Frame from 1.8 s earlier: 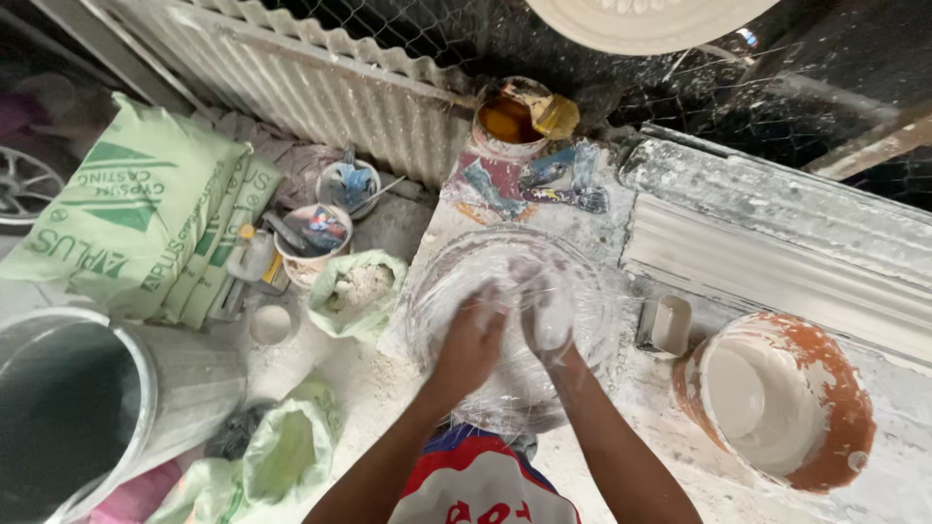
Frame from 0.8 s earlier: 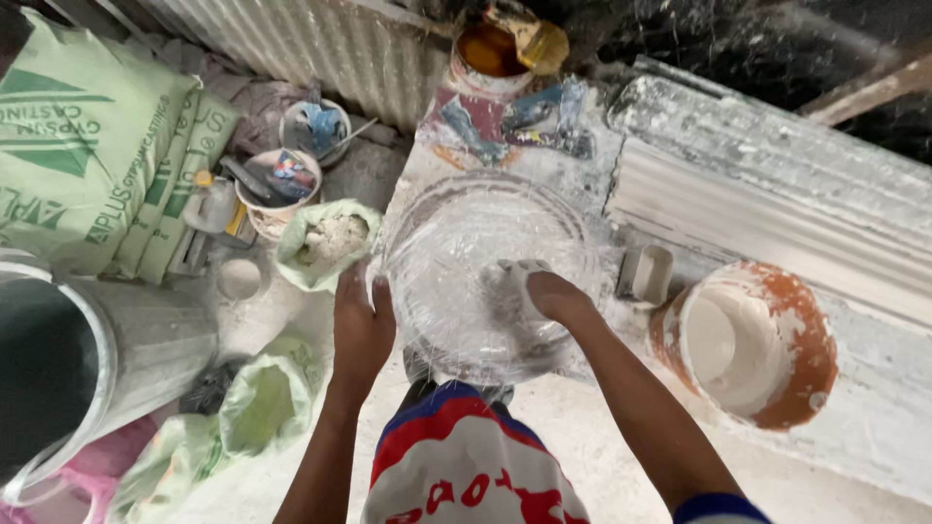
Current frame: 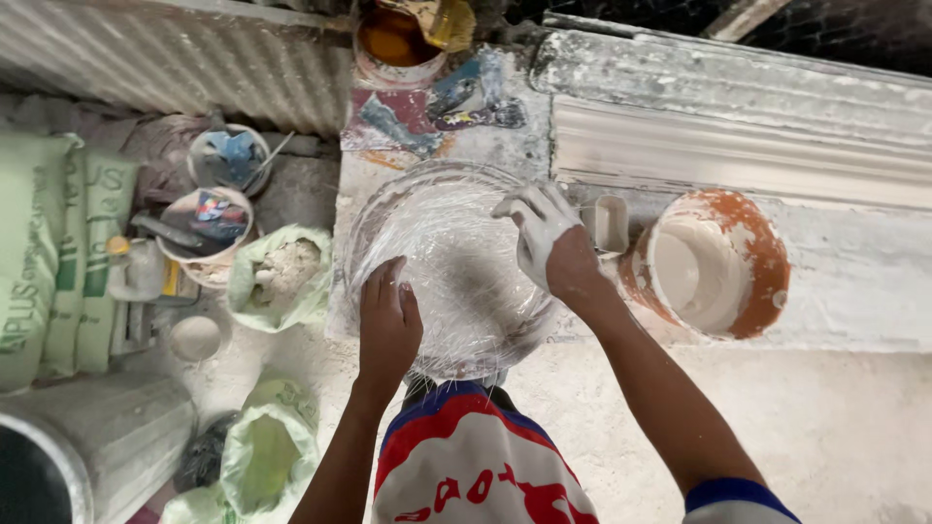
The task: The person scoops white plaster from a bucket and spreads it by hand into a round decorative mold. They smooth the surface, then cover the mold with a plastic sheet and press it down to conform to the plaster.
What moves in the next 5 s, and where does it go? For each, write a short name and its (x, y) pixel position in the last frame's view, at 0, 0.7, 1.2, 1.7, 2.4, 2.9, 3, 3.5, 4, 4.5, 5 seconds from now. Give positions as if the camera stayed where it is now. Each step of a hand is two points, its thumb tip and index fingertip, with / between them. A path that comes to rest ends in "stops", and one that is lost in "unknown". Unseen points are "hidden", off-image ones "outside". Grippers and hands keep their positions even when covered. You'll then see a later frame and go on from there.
small rectangular plastic scoop: (609, 224) (609, 224) (609, 224) (638, 175) (742, 249) (723, 254) (719, 256) (716, 276) (773, 259) (563, 300) (427, 332)
left hand: (406, 286)/(402, 257) (451, 256)/(444, 228) (614, 252)/(612, 255) (615, 192)/(606, 198) (730, 263)/(708, 230) (697, 275)/(703, 245) (695, 284)/(693, 254) (702, 297)/(679, 247) (750, 273)/(716, 257) (535, 324)/(507, 293) (407, 348)/(389, 325)
right hand: (535, 229)/(513, 218) (543, 234)/(532, 213) (764, 294)/(756, 278) (861, 316)/(852, 303) (823, 318)/(806, 310) (818, 321)/(802, 314) (821, 322)/(804, 316) (830, 323)/(814, 315) (853, 316)/(840, 306) (716, 319)/(705, 314) (569, 302)/(562, 303)

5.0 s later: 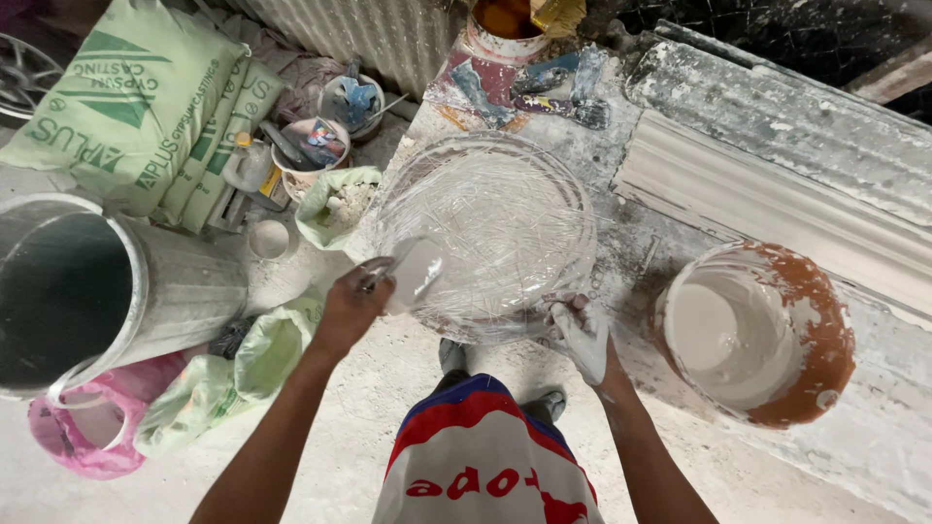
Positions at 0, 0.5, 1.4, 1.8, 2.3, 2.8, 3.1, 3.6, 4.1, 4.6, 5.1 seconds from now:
small rectangular plastic scoop: (412, 274) (403, 271) (429, 139) (510, 183) (466, 266) (442, 167) (488, 197) (457, 179) (514, 189) (616, 279) (651, 266)
left hand: (391, 279)/(390, 260) (383, 280)/(379, 258) (425, 154)/(419, 130) (499, 203)/(498, 178) (444, 288)/(452, 263) (437, 200)/(442, 170) (472, 224)/(479, 193) (458, 227)/(457, 210) (499, 211)/(497, 192) (588, 272)/(574, 272) (644, 276)/(626, 278)
right hand: (557, 308)/(552, 309) (560, 307)/(557, 309) (578, 321)/(573, 316) (571, 322)/(565, 317) (569, 316)/(560, 309) (573, 317)/(566, 307) (575, 317)/(569, 308) (583, 316)/(578, 311) (590, 316)/(583, 310) (651, 397)/(643, 386) (676, 437)/(669, 418)

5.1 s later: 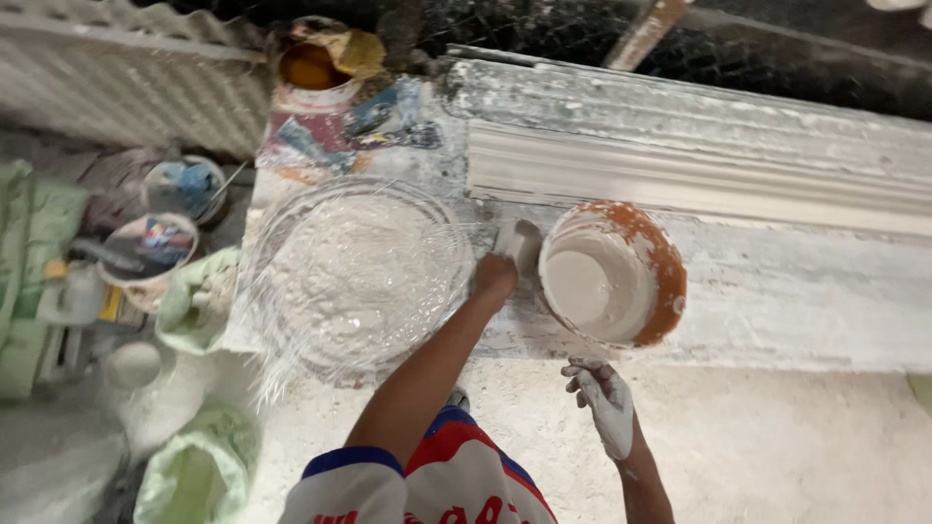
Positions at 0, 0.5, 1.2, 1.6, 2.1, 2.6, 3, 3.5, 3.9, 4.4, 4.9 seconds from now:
left hand: (514, 254)/(502, 260) (220, 384)/(217, 371) (239, 334)/(245, 329) (237, 331)/(246, 339) (240, 333)/(248, 326) (243, 332)/(249, 324) (248, 331)/(256, 325) (251, 332)/(259, 325) (255, 329)/(259, 337) (254, 329)/(260, 328) (201, 350)/(177, 339)
right hand: (583, 375)/(573, 362) (387, 343)/(381, 299) (309, 341)/(288, 301) (274, 322)/(271, 282) (330, 280)/(300, 251) (331, 237)/(352, 203) (358, 244)/(391, 210) (372, 260)/(414, 234) (377, 273)/(425, 255) (359, 289)/(407, 266) (373, 285)/(379, 248)

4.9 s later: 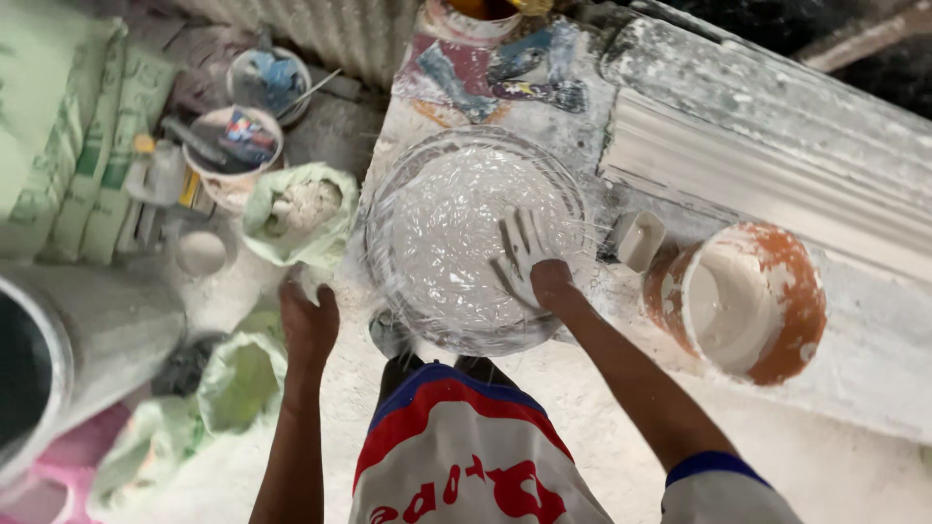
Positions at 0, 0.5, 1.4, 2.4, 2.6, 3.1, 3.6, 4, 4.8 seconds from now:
left hand: (323, 287)/(300, 269) (452, 377)/(444, 365) (463, 371)/(466, 361) (465, 365)/(464, 363) (465, 366)/(466, 367) (467, 365)/(468, 368) (463, 365)/(464, 370) (462, 364)/(462, 365) (460, 369)/(457, 361)
right hand: (499, 259)/(510, 221) (534, 285)/(539, 284) (471, 291)/(436, 271) (491, 247)/(495, 246) (496, 248)/(496, 248) (506, 292)/(497, 267) (482, 291)/(490, 237) (518, 314)/(495, 279) (445, 305)/(427, 264)

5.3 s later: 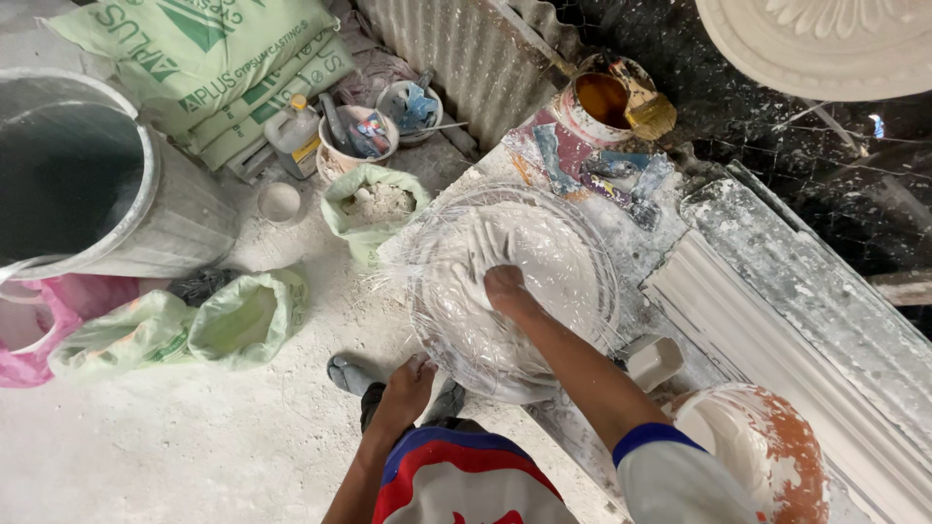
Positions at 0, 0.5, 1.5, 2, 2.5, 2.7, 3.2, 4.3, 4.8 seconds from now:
left hand: (430, 364)/(428, 357) (429, 363)/(431, 359) (404, 325)/(407, 325) (421, 317)/(428, 314) (435, 322)/(442, 318) (432, 323)/(439, 319) (431, 315)/(440, 312) (391, 299)/(397, 285) (420, 256)/(421, 239)
right hand: (457, 264)/(474, 226) (484, 241)/(509, 206) (540, 278)/(586, 276) (529, 319)/(577, 343) (526, 328)/(571, 344) (512, 328)/(560, 350) (498, 344)/(545, 347) (441, 334)/(439, 299) (453, 300)/(467, 266)

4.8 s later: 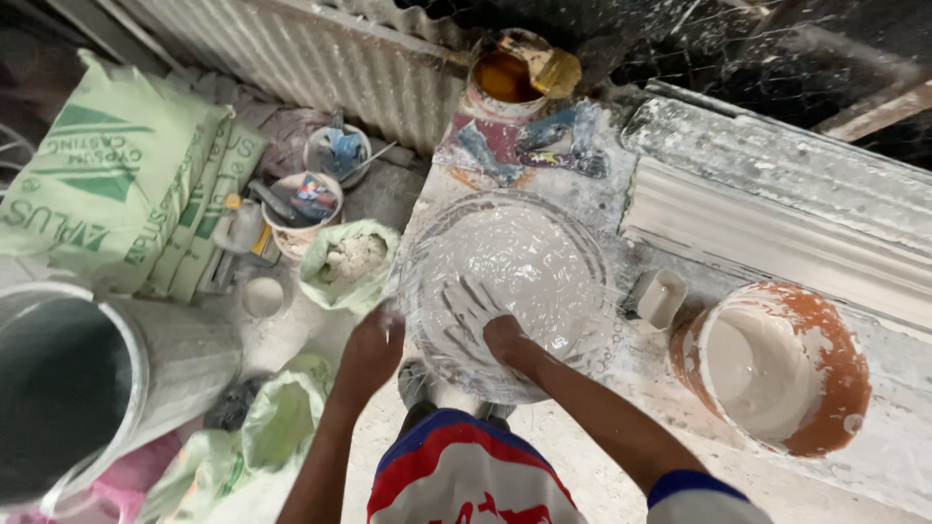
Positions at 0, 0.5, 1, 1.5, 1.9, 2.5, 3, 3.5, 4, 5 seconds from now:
brush with purple and yellow handle: (564, 160) (564, 160) (534, 113) (405, 175) (484, 163) (437, 220) (396, 259) (397, 283) (416, 325) (404, 331)
left hand: (399, 316)/(393, 298) (543, 167)/(548, 158) (542, 134)/(534, 111) (416, 170)/(392, 163) (487, 185)/(486, 177) (441, 230)/(457, 218) (400, 257)/(419, 249) (400, 285)/(413, 287) (412, 321)/(424, 311) (418, 342)/(423, 325)
right hand: (451, 330)/(447, 292) (579, 301)/(554, 288) (583, 343)/(576, 339) (558, 311)/(555, 313) (555, 344)/(553, 335) (511, 340)/(520, 333) (438, 283)/(448, 253) (469, 310)/(448, 277) (460, 300)/(439, 270) (517, 353)/(505, 327)

